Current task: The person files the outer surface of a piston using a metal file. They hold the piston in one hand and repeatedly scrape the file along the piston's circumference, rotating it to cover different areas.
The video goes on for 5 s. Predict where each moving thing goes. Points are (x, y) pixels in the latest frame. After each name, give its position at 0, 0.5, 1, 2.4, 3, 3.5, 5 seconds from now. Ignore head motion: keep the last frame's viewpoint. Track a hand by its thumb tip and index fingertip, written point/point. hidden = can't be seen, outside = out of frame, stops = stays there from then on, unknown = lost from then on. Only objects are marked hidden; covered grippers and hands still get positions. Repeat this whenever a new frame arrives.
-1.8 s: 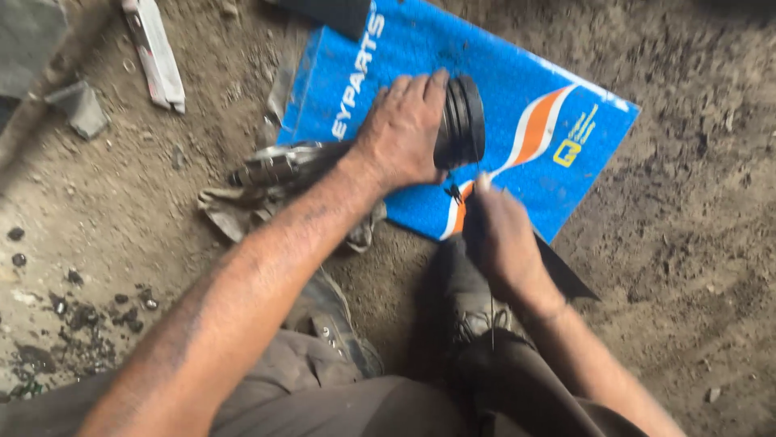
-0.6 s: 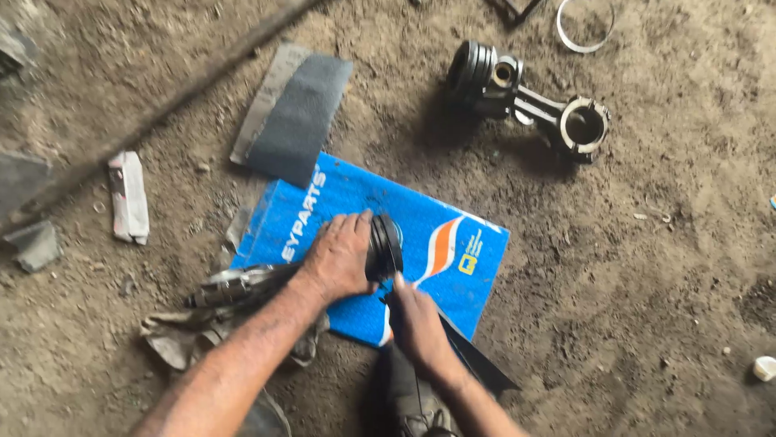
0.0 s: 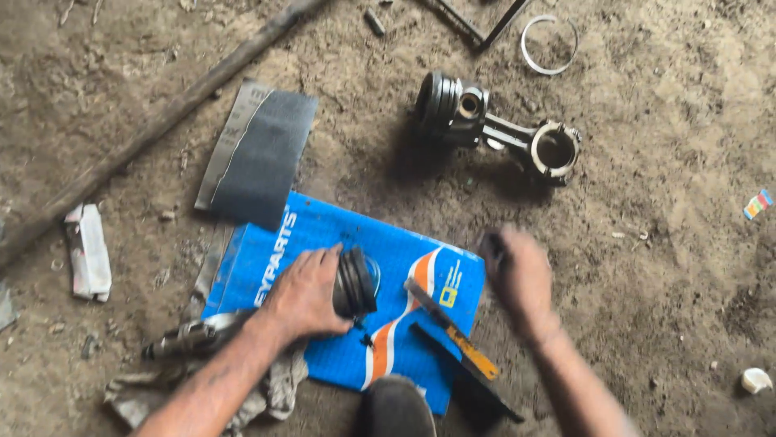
piston with connecting rod: (344, 284) (349, 297) (340, 286) (335, 266) (339, 265) (343, 261) (337, 266)
silver piston ring: (549, 45) (543, 52) (579, 148) (367, 297) (369, 287) (372, 273) (437, 207)
left hand: (347, 323)/(337, 239) (362, 329)/(340, 254) (348, 325)/(335, 240) (333, 301)/(325, 252) (336, 301)/(324, 250) (339, 300)/(324, 250) (339, 298)/(322, 244)
right hand: (485, 243)/(486, 232) (520, 89)/(529, 78) (597, 132)/(581, 140) (379, 320)/(369, 320) (373, 306)/(364, 306) (369, 289)/(362, 304) (411, 305)/(415, 292)

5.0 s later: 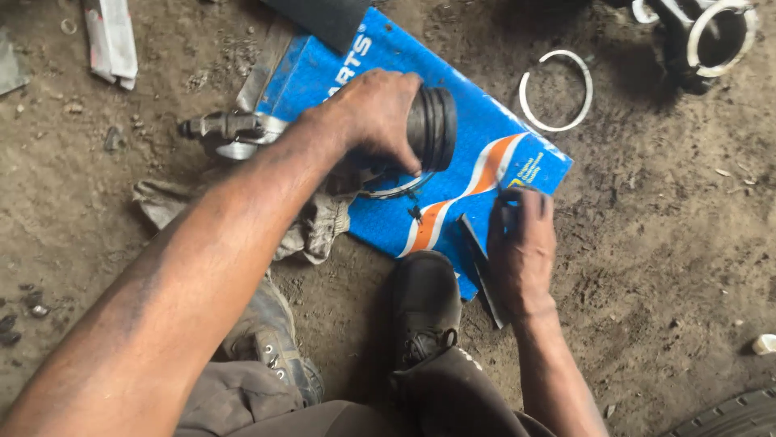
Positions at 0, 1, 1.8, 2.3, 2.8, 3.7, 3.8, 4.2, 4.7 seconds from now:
orange hacksaw blade: hidden (452, 181) (449, 166) (447, 168) (452, 162) (450, 167) (442, 275) (448, 170) (449, 177)
left hand: (413, 168)/(406, 92) (414, 172)/(417, 87) (419, 167)/(427, 74) (419, 159)/(428, 70) (417, 164)/(424, 75) (421, 164)/(425, 78) (419, 166)/(424, 76) (420, 164)/(423, 76) (419, 164)/(421, 82)
right hand: (496, 200)/(506, 188) (455, 196)/(447, 177) (451, 183)/(432, 201) (445, 177)/(434, 203) (455, 171)/(438, 199) (456, 165)/(435, 179) (458, 163)/(440, 190) (457, 165)/(434, 188) (455, 166)/(430, 183)

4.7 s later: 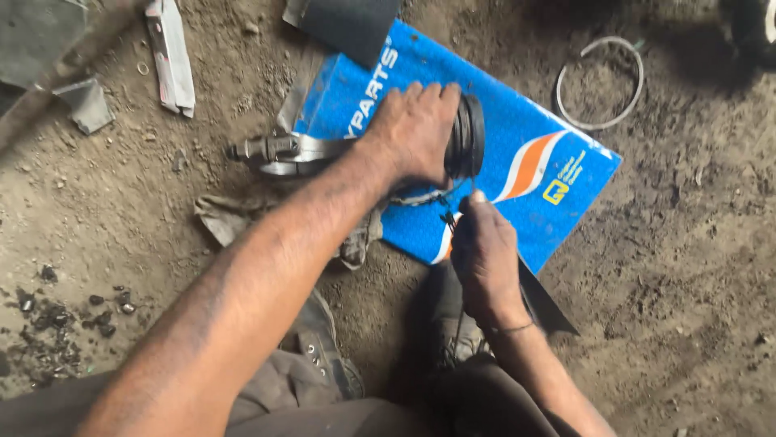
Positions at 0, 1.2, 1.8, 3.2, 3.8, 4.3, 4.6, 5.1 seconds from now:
piston with connecting rod: (458, 136) (456, 129) (454, 103) (458, 112) (458, 121) (462, 128) (461, 119) (459, 131)
orange hacksaw blade: (473, 187) (468, 157) hidden hidden hidden hidden hidden hidden
flat metal file: hidden hidden (550, 128) (481, 79) (481, 87) (483, 115) (482, 74) (479, 143)
left hand: (446, 170)/(445, 87) (441, 169)/(441, 93) (440, 177)/(442, 95) (442, 167)/(441, 100) (442, 171)/(439, 103) (443, 173)/(442, 98) (445, 172)/(444, 96) (439, 175)/(437, 99)
right hand: (479, 176)/(454, 193) (476, 172)/(465, 181) (480, 217)/(489, 207) (466, 207)/(489, 147) (467, 209)/(490, 152) (464, 211)/(487, 154) (464, 194)/(489, 130) (457, 213)/(482, 162)

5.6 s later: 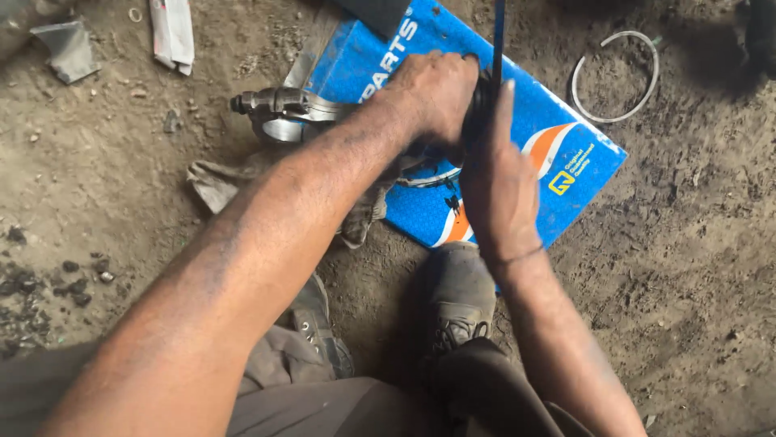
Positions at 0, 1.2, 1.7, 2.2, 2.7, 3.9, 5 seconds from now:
piston with connecting rod: (477, 107) (473, 124) (476, 122) (478, 114) (477, 118) (478, 100) (460, 105)
flat metal file: (497, 51) (490, 84) (494, 111) (496, 63) (493, 144) (501, 70) (492, 108)
left hand: (455, 160)/(459, 85) (459, 112)/(465, 73) (455, 125)/(464, 75) (454, 148)/(462, 85) (454, 152)/(460, 75) (457, 161)/(444, 117) (451, 155)/(463, 44)
right hand: (479, 168)/(516, 104) (487, 187)/(508, 113) (487, 186)/(508, 124) (491, 189)/(512, 128) (488, 207)/(512, 137) (479, 193)/(512, 132) (476, 223)/(510, 174)

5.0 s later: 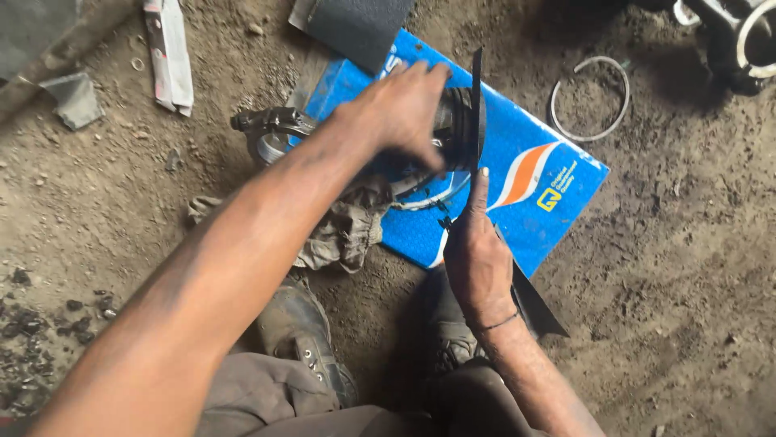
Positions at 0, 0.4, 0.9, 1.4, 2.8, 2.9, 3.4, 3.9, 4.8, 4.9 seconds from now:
piston with connecting rod: (445, 125) (442, 139) (464, 158) (466, 134) (467, 138) (466, 134) (459, 136) (460, 127) (463, 131) (462, 137)
flat metal file: (475, 127) (484, 124) (496, 106) (470, 103) (473, 95) (482, 122) (478, 137) (478, 98) (485, 154) (477, 111)
left hand: (438, 172)/(445, 69) (435, 181)/(427, 91) (435, 191)/(460, 113) (449, 176)/(443, 102) (449, 179)/(447, 107) (449, 176)/(448, 100) (444, 183)/(440, 107) (448, 180)/(441, 106) (441, 172)/(441, 97) (440, 174)/(440, 98)
right hand: (465, 237)/(494, 189) (466, 224)/(501, 171) (469, 206)/(506, 155) (476, 198)/(489, 138) (488, 207)/(497, 140) (489, 215)/(499, 152) (494, 229)/(498, 172) (484, 206)/(498, 144) (490, 219)/(498, 176) (489, 216)/(498, 170)

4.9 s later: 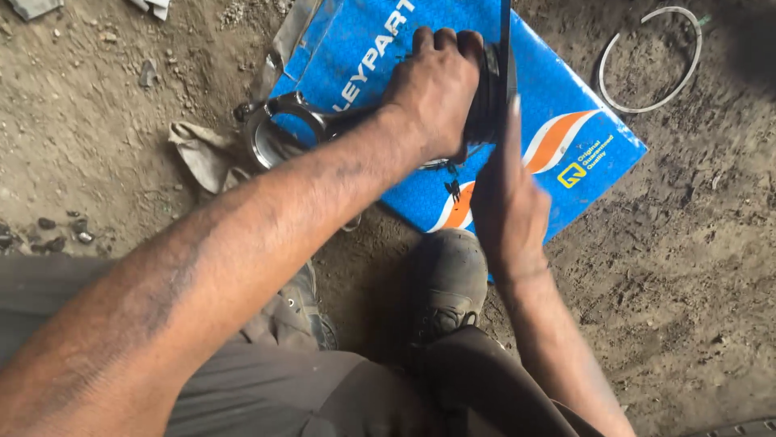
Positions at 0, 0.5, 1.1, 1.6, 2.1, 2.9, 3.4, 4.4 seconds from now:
piston with connecting rod: (480, 92) (482, 81) (485, 54) (485, 50) (477, 64) (476, 72) (481, 57) (482, 69)
flat metal file: (504, 61) (508, 78) (520, 59) (525, 25) (510, 117) (509, 137) (516, 52) (508, 166)
left hand: (447, 135)/(459, 39) (454, 137)/(464, 41) (469, 121)/(452, 46) (468, 119)/(455, 29) (469, 122)/(456, 17) (469, 130)/(456, 17) (468, 125)/(455, 24) (478, 128)/(459, 8)
right hand: (498, 192)/(518, 139) (497, 193)/(519, 151) (511, 181)/(532, 118) (518, 158)/(545, 97) (510, 177)/(532, 119) (512, 176)/(531, 127) (509, 174)/(532, 123) (508, 215)/(518, 175)

